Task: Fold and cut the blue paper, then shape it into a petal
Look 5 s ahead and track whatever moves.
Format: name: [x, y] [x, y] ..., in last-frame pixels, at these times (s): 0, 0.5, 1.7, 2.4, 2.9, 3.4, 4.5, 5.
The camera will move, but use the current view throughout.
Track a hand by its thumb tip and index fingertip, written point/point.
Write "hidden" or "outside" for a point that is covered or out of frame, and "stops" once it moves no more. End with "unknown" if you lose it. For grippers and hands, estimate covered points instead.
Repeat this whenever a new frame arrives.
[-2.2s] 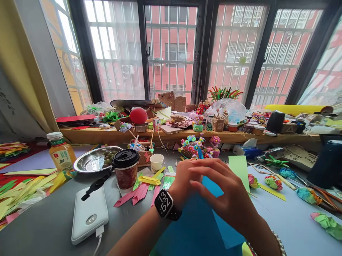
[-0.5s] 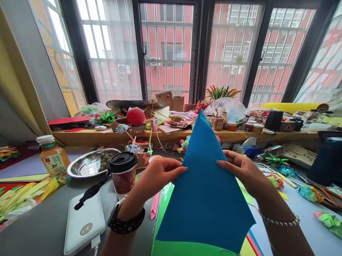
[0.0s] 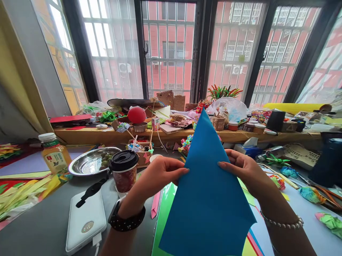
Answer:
blue paper sheet: [207, 196] [198, 182] [180, 186] [176, 173] [238, 173] [201, 188] [193, 196] [197, 189]
left hand: [191, 171]/[191, 176] [178, 159]/[177, 161] [160, 152]/[160, 152] [160, 151]/[160, 151] [192, 186]/[199, 183] [176, 178]/[181, 171] [192, 175]/[195, 172] [196, 179]/[200, 177]
right hand: [219, 163]/[215, 153] [221, 167]/[213, 164] [213, 177]/[212, 175] [213, 171]/[205, 166] [249, 163]/[246, 152] [227, 167]/[231, 161] [207, 175]/[206, 169] [225, 169]/[225, 166]

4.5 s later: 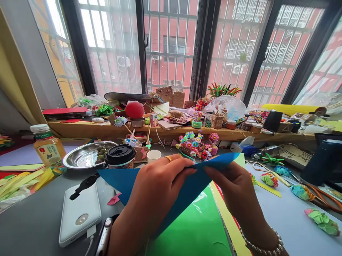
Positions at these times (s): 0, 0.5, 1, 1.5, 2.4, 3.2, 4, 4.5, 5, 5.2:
blue paper sheet: [190, 188] [194, 182] [191, 185] [191, 187] [188, 191] [187, 191] [187, 191] [189, 186] stops
left hand: [189, 169]/[192, 166] [193, 173]/[197, 171] [191, 175]/[192, 171] [189, 173]/[190, 172] [187, 174]/[190, 172] [188, 174]/[192, 171] [187, 174]/[190, 172] [186, 175]/[192, 169] [190, 175]/[195, 177] [190, 175]/[196, 176]
right hand: [204, 170]/[203, 164] [223, 164]/[223, 161] [221, 168]/[222, 163] [221, 168]/[221, 162] [220, 169]/[222, 165] [219, 169]/[223, 163] [219, 168]/[222, 164] [217, 171]/[219, 169] [214, 174]/[215, 173] [218, 174]/[218, 171]

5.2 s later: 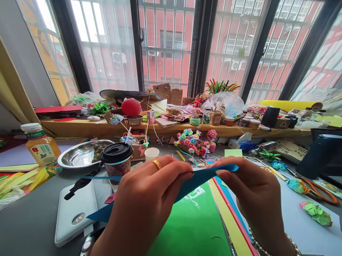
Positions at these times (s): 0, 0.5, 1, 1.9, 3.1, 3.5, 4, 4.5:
blue paper sheet: [188, 185] [187, 185] [187, 186] [186, 187] [206, 180] stops
left hand: [186, 172]/[192, 173] [185, 173]/[189, 173] [184, 174]/[191, 175] [180, 173]/[188, 174] [194, 178]/[202, 182] [197, 180]/[205, 181] [189, 187]/[199, 185] [188, 187]/[198, 184]
right hand: [215, 171]/[215, 168] [216, 168]/[215, 166] [222, 167]/[224, 164] [222, 167]/[223, 164] [217, 181]/[217, 176] [218, 177]/[217, 175] [218, 180]/[217, 177] [217, 180]/[216, 179]

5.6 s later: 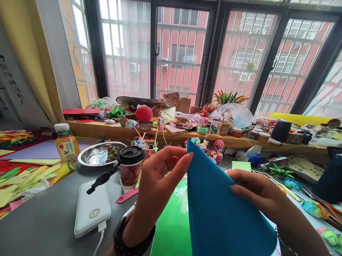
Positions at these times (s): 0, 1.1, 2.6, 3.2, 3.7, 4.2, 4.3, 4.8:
blue paper sheet: [224, 213] [223, 214] [214, 215] [219, 211] [218, 217] [212, 218] stops
left hand: [193, 155]/[191, 158] [189, 149]/[195, 152] [191, 150]/[192, 151] [195, 156]/[196, 162] [205, 170]/[208, 171] [202, 176]/[204, 176] [201, 176]/[205, 176] [201, 177]/[204, 179]
right hand: [229, 187]/[219, 184] [229, 191]/[219, 190] [217, 187]/[209, 185] [219, 186]/[209, 181] [214, 163]/[206, 162] [201, 163]/[199, 163] [200, 163]/[200, 164] [196, 168]/[196, 164]

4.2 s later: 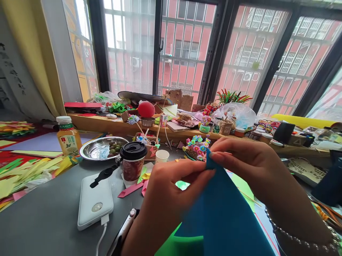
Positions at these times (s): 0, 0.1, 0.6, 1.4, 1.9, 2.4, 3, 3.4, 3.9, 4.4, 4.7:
blue paper sheet: [224, 217] [224, 217] [224, 217] [223, 218] [224, 219] [220, 216] [219, 217] [220, 217] [216, 217] stops
left hand: [211, 174]/[214, 174] [211, 174]/[214, 174] [210, 175]/[215, 177] [210, 173]/[214, 176] [208, 173]/[212, 177] [208, 171]/[211, 173] [206, 169]/[211, 171] [206, 171]/[211, 174] [205, 168]/[209, 168] [204, 168]/[209, 171] [208, 169]/[212, 171]
right hand: [212, 160]/[210, 161] [211, 160]/[210, 162] [207, 166]/[207, 162] [208, 159]/[205, 163] [205, 155]/[203, 162] [209, 137]/[199, 156] [204, 152]/[208, 157] [204, 153]/[209, 157] [206, 152]/[207, 155] [210, 147]/[203, 151] [211, 144]/[202, 149]

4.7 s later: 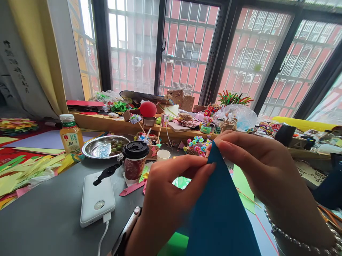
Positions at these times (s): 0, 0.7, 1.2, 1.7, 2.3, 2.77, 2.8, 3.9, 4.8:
blue paper sheet: [220, 213] [222, 213] [222, 213] [222, 211] [220, 213] [229, 206] [231, 206] [234, 198] [217, 171]
left hand: [213, 168]/[217, 171] [212, 166]/[216, 169] [210, 165]/[216, 170] [209, 163]/[214, 169] [195, 147]/[197, 150] [213, 175]/[207, 179] [214, 178]/[207, 182] [211, 186]/[199, 193] [206, 161]/[207, 162]
right hand: [217, 144]/[208, 148] [215, 144]/[206, 146] [215, 142]/[211, 151] [215, 145]/[208, 146] [210, 180]/[205, 174] [223, 168]/[215, 157] [224, 168]/[216, 157] [229, 166]/[226, 156] [223, 152]/[220, 147]

